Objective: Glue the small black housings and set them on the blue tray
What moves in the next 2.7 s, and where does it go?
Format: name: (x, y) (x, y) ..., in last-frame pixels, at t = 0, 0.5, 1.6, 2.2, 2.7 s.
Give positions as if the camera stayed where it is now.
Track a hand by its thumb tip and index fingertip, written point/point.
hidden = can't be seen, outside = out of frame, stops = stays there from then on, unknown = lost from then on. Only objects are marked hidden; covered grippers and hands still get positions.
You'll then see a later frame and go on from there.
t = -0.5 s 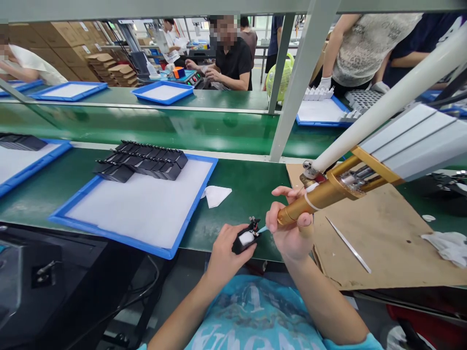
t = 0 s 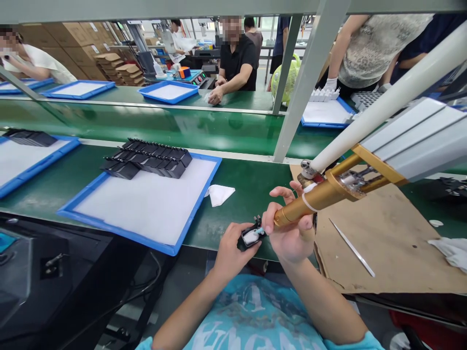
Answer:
small black housing: (250, 237) (254, 241) (251, 227) (253, 231) (257, 232)
left hand: (256, 241)/(254, 227) (262, 243)/(260, 230) (254, 228)/(256, 223) (259, 232)/(263, 221) (255, 235)/(261, 226)
right hand: (306, 214)/(293, 186) (310, 221)/(287, 199) (344, 215)/(322, 203) (350, 216)/(327, 199) (350, 216)/(327, 199)

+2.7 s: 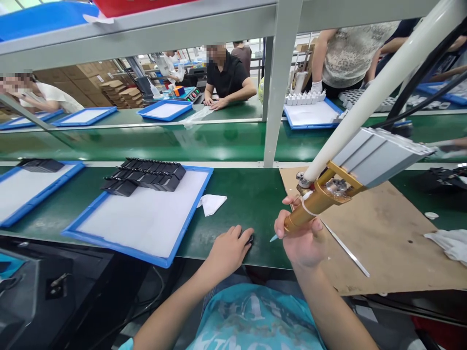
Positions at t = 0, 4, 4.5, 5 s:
gold and silver glue dispenser: (331, 187) (342, 118) stops
bunch of black charger housings: hidden (454, 164) (389, 195) (309, 232)
right hand: (318, 216)/(299, 201) (434, 175)/(441, 159) unknown

